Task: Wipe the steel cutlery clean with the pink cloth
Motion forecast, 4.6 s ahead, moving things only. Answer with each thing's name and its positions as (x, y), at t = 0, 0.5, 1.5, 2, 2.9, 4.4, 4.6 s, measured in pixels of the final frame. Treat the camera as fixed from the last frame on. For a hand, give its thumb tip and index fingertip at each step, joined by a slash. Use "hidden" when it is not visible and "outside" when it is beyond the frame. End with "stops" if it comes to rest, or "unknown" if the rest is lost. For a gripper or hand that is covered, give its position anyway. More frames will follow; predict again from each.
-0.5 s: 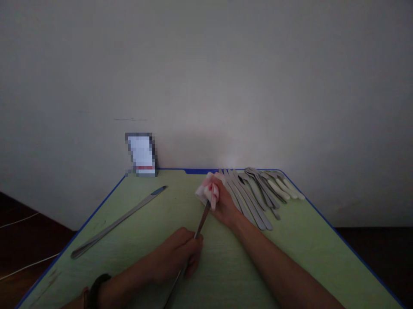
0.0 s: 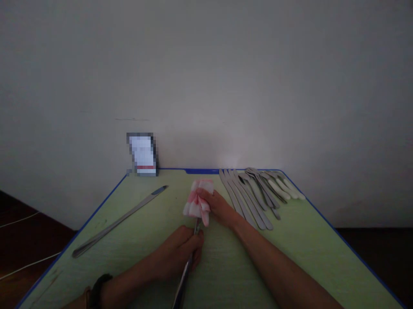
steel table knife: (194, 243) (194, 239) (194, 239) (194, 234) (208, 201) (199, 197) (201, 196)
left hand: (204, 232)/(194, 260) (205, 226)/(195, 258) (207, 224)/(198, 256) (206, 224)/(197, 253) (206, 226)/(211, 229) (204, 215)/(201, 228) (205, 218)/(201, 232)

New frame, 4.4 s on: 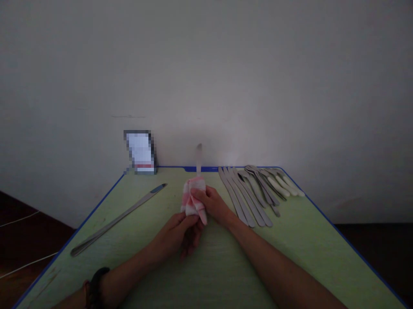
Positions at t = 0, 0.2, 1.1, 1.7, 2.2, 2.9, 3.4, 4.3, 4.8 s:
pink and white cloth: (194, 198) (195, 194) (205, 185) (207, 184) (198, 190) (192, 160) (181, 197) (194, 187) (190, 195)
steel table knife: (197, 196) (199, 194) (204, 207) (203, 207) (202, 204) (209, 191) (198, 190) (208, 193) (199, 189)
left hand: (202, 214)/(199, 227) (203, 217)/(199, 231) (204, 228)/(196, 245) (203, 225)/(191, 248) (203, 230)/(202, 243) (202, 225)/(199, 230) (198, 218)/(201, 219) stops
right hand: (191, 190)/(195, 198) (198, 180)/(198, 192) (210, 173)/(203, 181) (214, 171)/(206, 178) (201, 177)/(201, 190) (193, 145)/(185, 147) (183, 179)/(184, 193) (193, 171)/(189, 173) (191, 178)/(187, 187)

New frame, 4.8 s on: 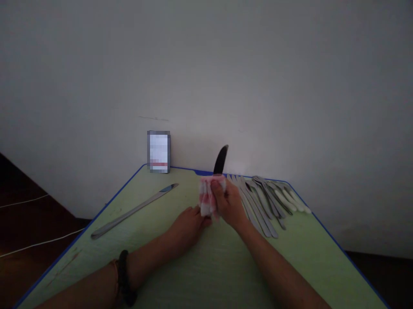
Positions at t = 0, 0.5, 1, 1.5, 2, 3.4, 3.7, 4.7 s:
pink and white cloth: (210, 195) (237, 175) (217, 186) (215, 191) (244, 170) (212, 198) (241, 180) (236, 182)
steel table knife: (212, 192) (222, 203) (216, 192) (215, 191) (227, 200) (211, 194) (223, 204) (221, 199)
right hand: (214, 179)/(207, 188) (243, 158)/(234, 175) (221, 170)/(215, 178) (217, 176)/(214, 190) (251, 152)/(239, 156) (216, 174)/(202, 186) (254, 153)/(227, 166) (247, 156)/(228, 172)

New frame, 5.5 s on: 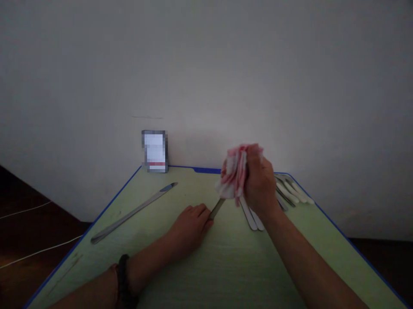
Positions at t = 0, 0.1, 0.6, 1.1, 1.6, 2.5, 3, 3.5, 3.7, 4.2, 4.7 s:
pink and white cloth: (237, 172) (235, 174) (231, 169) (229, 173) (219, 183) (241, 173) (251, 174) (220, 188) (222, 187) (241, 169) (235, 174)
steel table knife: (224, 197) (224, 197) (223, 193) (222, 197) (220, 189) (231, 201) (236, 200) (223, 188) (225, 186) (233, 193) (220, 185)
left hand: (211, 220)/(210, 220) (211, 219)/(210, 220) (210, 218)/(208, 220) (211, 218)/(210, 220) (209, 218)/(210, 219) (217, 234)/(214, 240) (222, 249)/(206, 255) (219, 235)/(203, 243) (220, 236)/(215, 242) (219, 236)/(205, 241) (215, 222)/(213, 229)
right hand: (249, 143)/(223, 159) (250, 144)/(225, 158) (241, 146)/(223, 159) (242, 148)/(222, 160) (227, 161)/(211, 170) (261, 138)/(237, 157) (266, 139)/(246, 162) (224, 154)/(216, 174) (226, 152)/(215, 171) (255, 138)/(239, 154) unknown

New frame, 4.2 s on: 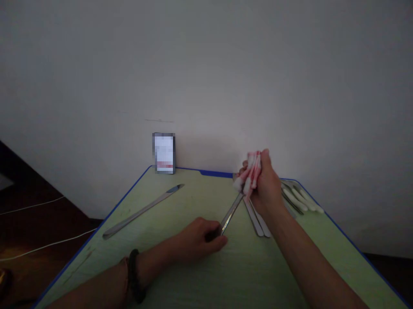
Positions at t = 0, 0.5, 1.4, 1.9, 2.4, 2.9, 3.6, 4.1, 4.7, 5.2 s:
pink and white cloth: (250, 173) (244, 178) (232, 187) (223, 193) (255, 172) (224, 192) (252, 172) (239, 177) (218, 203) (215, 210)
steel table knife: (240, 197) (227, 189) (232, 192) (226, 193) (239, 197) (222, 190) (237, 193) (234, 188) (225, 182) (216, 184)
left hand: (226, 240)/(212, 244) (222, 225)/(220, 233) (221, 225)/(214, 235) (218, 216)/(210, 239) (220, 221)/(208, 251) (218, 213)/(209, 244) (223, 222)/(225, 234) (219, 218)/(219, 226) (200, 201)/(203, 201) (196, 187)/(197, 190)

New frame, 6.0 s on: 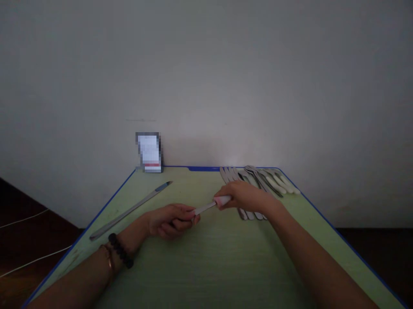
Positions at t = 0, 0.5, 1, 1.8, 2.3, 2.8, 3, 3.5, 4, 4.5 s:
pink and white cloth: (223, 202) (263, 207) (247, 222) (251, 228) (255, 212) (267, 203) (277, 217) (230, 243) (254, 204) (207, 187)
steel table knife: (210, 206) (218, 211) (216, 219) (214, 219) (216, 210) (217, 205) (218, 217) (214, 229) (226, 186) (213, 170)
left hand: (194, 216)/(195, 222) (195, 220)/(195, 230) (196, 220)/(196, 237) (194, 215)/(183, 234) (196, 212)/(186, 228) (192, 210)/(181, 224) (191, 216)/(178, 231) (199, 223)/(186, 240) (188, 188)/(187, 206) (204, 214)/(208, 218)
right hand: (221, 207)/(220, 208) (248, 205)/(248, 210) (223, 223)/(232, 227) (226, 228)/(235, 226) (233, 214)/(241, 213) (247, 198)/(252, 207) (251, 218)/(258, 226) (206, 245)/(222, 240) (230, 195)/(241, 203) (209, 162)/(203, 172)

